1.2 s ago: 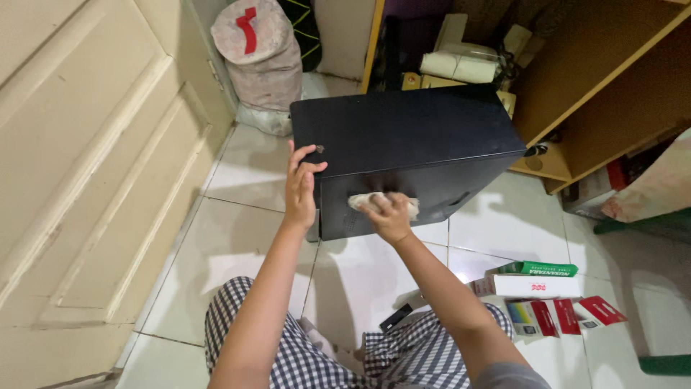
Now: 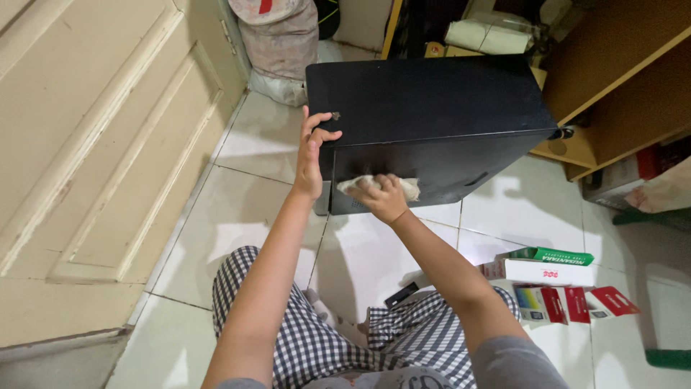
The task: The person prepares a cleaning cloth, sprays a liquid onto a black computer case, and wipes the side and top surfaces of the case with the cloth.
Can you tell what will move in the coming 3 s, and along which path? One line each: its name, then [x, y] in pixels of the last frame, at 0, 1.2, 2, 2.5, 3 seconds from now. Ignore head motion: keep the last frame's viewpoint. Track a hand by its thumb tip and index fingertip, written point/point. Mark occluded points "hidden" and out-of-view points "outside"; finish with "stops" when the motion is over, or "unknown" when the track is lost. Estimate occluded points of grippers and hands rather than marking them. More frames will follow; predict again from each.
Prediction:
white cleaning cloth: [378, 187] [389, 185] [375, 180] [373, 182] [379, 212]
left hand: [310, 143]/[340, 140] [311, 167]/[305, 134] [314, 183]/[306, 153] [334, 219]/[315, 189] [320, 227]/[314, 191]
right hand: [359, 191]/[345, 187] [373, 184]/[358, 183] [362, 185]/[357, 184] [379, 190]/[366, 187] [366, 219]/[351, 211]

